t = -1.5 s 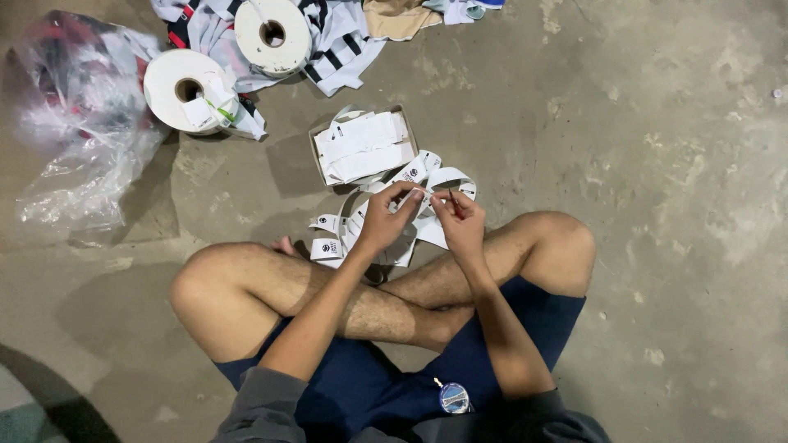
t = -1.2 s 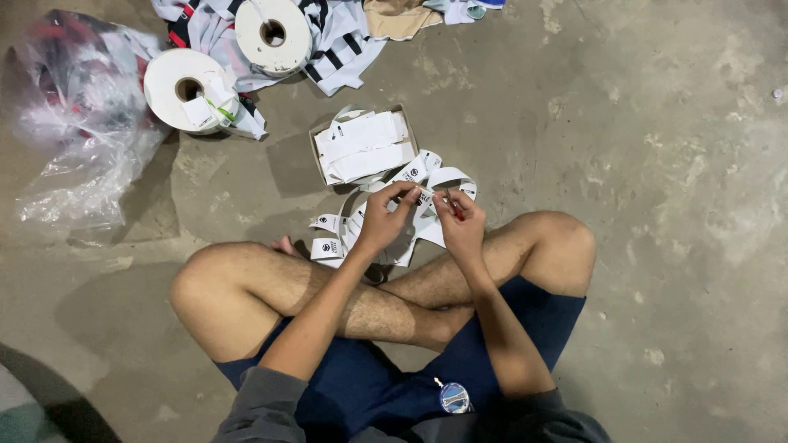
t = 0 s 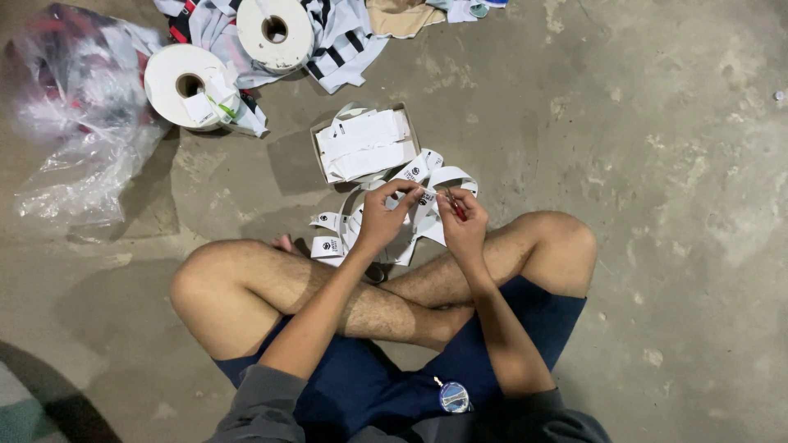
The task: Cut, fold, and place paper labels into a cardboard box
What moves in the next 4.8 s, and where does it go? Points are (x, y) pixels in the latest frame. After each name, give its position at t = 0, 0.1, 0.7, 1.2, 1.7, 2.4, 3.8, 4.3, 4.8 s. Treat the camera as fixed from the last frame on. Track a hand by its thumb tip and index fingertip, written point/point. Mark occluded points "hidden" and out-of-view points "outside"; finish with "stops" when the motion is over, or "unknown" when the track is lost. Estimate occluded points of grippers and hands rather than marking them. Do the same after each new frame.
red-handled thread snips: (458, 207) (457, 207) (457, 209) (457, 208) (460, 208) (457, 207) (456, 202) (440, 212) (453, 204)
left hand: (424, 189)/(425, 187) (423, 189)/(424, 187) (426, 189)/(427, 188) (427, 194)/(432, 193) (426, 194)/(433, 192) (424, 189)/(425, 185) (400, 176)/(405, 171) (366, 165)/(372, 165) (408, 178)/(411, 180)
right hand: (441, 196)/(442, 192) (441, 196)/(443, 191) (437, 196)/(438, 190) (428, 202)/(434, 196) (429, 203)/(436, 196) (428, 197)/(432, 189) (432, 197)/(434, 191) (411, 218)/(414, 210) (424, 203)/(429, 194)

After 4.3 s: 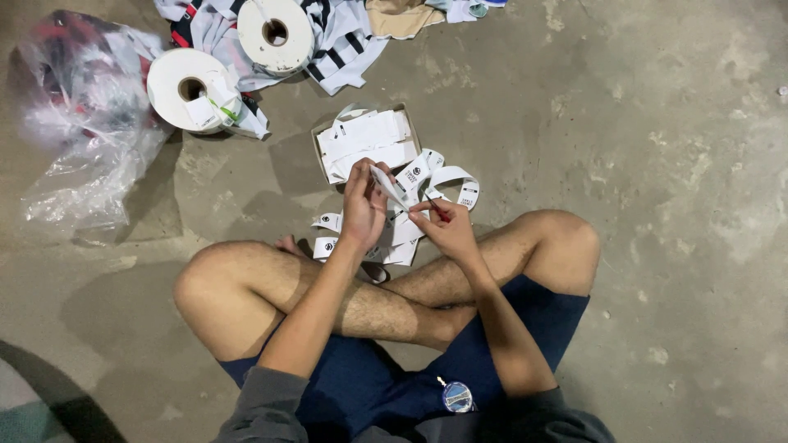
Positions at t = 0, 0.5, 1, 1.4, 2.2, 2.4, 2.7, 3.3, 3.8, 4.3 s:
red-handled thread snips: (438, 210) (451, 202) (462, 196) (467, 200) (449, 199) stops
long white printed label strip: (404, 207) (412, 204) (420, 204) (410, 203) stops
left hand: (364, 165)/(370, 165) (406, 177)/(409, 179) (423, 191)/(422, 188) (400, 180)/(402, 179) (401, 173)/(403, 174) (400, 174)/(404, 173) (403, 176)/(406, 175) (413, 180)/(414, 178) stops
right hand: (409, 217)/(412, 209) (422, 202)/(427, 193) (434, 193)/(438, 193) (454, 190)/(449, 186) (439, 197)/(444, 183) (433, 200)/(441, 185) (434, 199)/(441, 185) (438, 199)/(449, 192) (439, 198)/(450, 197) (438, 200)/(449, 198)

